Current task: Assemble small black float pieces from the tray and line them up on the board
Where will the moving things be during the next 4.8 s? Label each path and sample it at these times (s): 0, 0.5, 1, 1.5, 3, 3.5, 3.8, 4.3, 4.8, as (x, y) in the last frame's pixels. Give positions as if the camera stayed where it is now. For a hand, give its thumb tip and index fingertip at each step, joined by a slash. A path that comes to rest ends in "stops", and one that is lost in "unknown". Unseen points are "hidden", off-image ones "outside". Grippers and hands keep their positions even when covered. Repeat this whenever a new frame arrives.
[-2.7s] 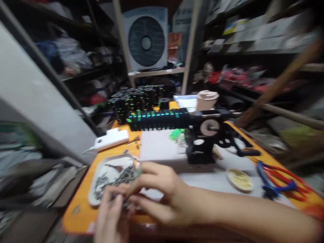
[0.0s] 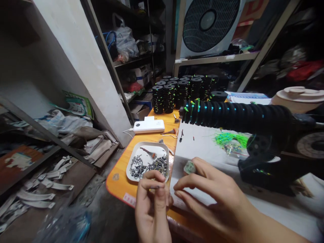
wire bundle with orange beads: (150, 154) (150, 154) (153, 150) (173, 177) (154, 181) (162, 179) (152, 176) (150, 150) (154, 153)
wire bundle with dark beads: (158, 188) hidden hidden hidden hidden hidden hidden hidden (174, 182)
left hand: (161, 185)/(163, 190) (136, 152)/(139, 156) (154, 152)/(157, 155) (178, 177)/(173, 181) (164, 179)/(162, 182) (172, 180)/(170, 179) (157, 175)/(157, 178) (151, 152)/(148, 144) (178, 182)/(180, 190)
right hand: (184, 190)/(179, 197) (197, 185)/(190, 201) (188, 180)/(182, 185) (187, 176)/(180, 178) (185, 181)/(178, 186) (184, 184)/(177, 186) (186, 182)/(183, 190) (187, 178)/(187, 184) (185, 177)/(177, 181)

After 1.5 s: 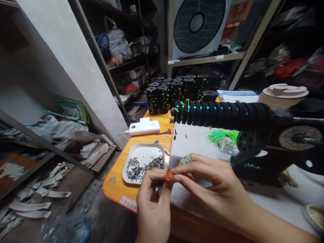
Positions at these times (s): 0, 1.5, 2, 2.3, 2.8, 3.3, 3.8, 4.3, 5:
wire bundle with orange beads: (168, 177) (148, 182) (156, 180) (146, 177) (145, 151) (148, 155) stops
wire bundle with dark beads: hidden hidden hidden hidden hidden (168, 182) (158, 182) (161, 182) (128, 184)
left hand: (171, 176)/(167, 181) (157, 180)/(156, 182) (166, 180)/(164, 179) (151, 176)/(152, 179) (146, 153)/(143, 145) (172, 182)/(174, 189) (162, 181)/(163, 192) (164, 183)/(164, 191) (134, 177)/(131, 184)
right hand: (179, 175)/(172, 177) (178, 179)/(171, 185) (177, 183)/(170, 185) (179, 181)/(176, 188) (180, 177)/(179, 183) (178, 176)/(170, 181) (178, 177)/(172, 184) (177, 180)/(171, 187) (183, 177)/(181, 185)

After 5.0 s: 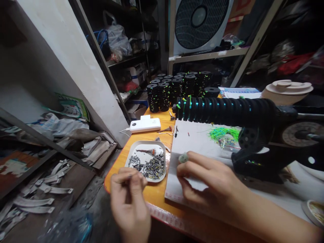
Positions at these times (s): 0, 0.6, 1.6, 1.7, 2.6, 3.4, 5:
wire bundle with dark beads: (130, 181) (164, 183) (162, 187) (162, 187) (163, 185) (166, 182) hidden
left hand: (135, 174)/(132, 180) (169, 183)/(165, 193) (164, 184)/(162, 197) (165, 184)/(162, 196) (165, 183)/(164, 196) (168, 181)/(166, 196) unknown
right hand: (185, 174)/(182, 182) (179, 177)/(177, 185) (177, 177)/(174, 187) (178, 178)/(175, 187) (178, 178)/(176, 190) (180, 177)/(175, 187) (182, 203)/(167, 197)

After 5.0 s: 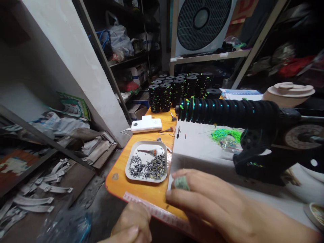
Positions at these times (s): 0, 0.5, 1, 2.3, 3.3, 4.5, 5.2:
small black float piece: hidden hidden hidden hidden (163, 183) (174, 185) (179, 186)
right hand: (186, 203)/(171, 196) (187, 208)/(173, 215) (200, 192)/(209, 210) (189, 182)/(183, 189) (191, 189)/(196, 205) (183, 185)/(178, 191) (195, 191)/(183, 190)

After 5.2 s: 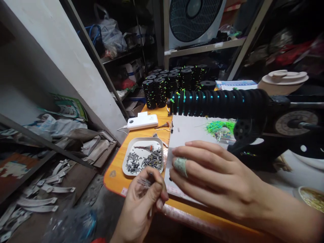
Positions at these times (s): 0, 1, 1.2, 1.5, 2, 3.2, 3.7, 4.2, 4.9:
wire bundle with dark beads: (144, 184) (133, 195) (130, 198) (145, 189) (162, 179) (160, 183) (140, 195) (129, 186) (132, 199)
small black float piece: (171, 179) (176, 141) (176, 135) (180, 133) (180, 133) (180, 133) (180, 133) (180, 133) (185, 140)
right hand: (184, 182)/(175, 182) (163, 201)/(147, 180) (160, 206)/(164, 203) (176, 184)/(173, 193) (170, 173)/(166, 180) (175, 174)/(168, 182) (175, 180)/(174, 189) (178, 163)/(175, 171) (190, 143)/(178, 147)

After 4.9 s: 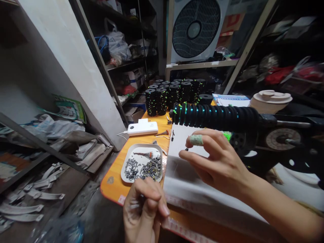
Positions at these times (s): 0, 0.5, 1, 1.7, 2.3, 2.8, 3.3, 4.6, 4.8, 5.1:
wire bundle with orange beads: (146, 155) (146, 155) (146, 155) (146, 155) (146, 155) (146, 155) (148, 154) (145, 185) stops
small black float piece: (186, 149) (173, 135) (175, 132) (176, 135) stops
left hand: (155, 200)/(157, 203) (137, 181)/(141, 183) (153, 168)/(153, 167) (184, 132)/(182, 129) (177, 176)/(173, 185) (149, 203)/(147, 213) (147, 155)/(149, 153) (157, 187)/(156, 190) (156, 188)/(155, 195) (158, 187)/(157, 190)
right hand: (191, 152)/(180, 156) (198, 141)/(194, 142) (178, 135)/(174, 135) (176, 137)/(173, 145) (217, 180)/(216, 188) (173, 198)/(169, 199) (174, 192)/(171, 197) (179, 174)/(171, 181) (178, 174)/(171, 182) (178, 178)/(170, 186)

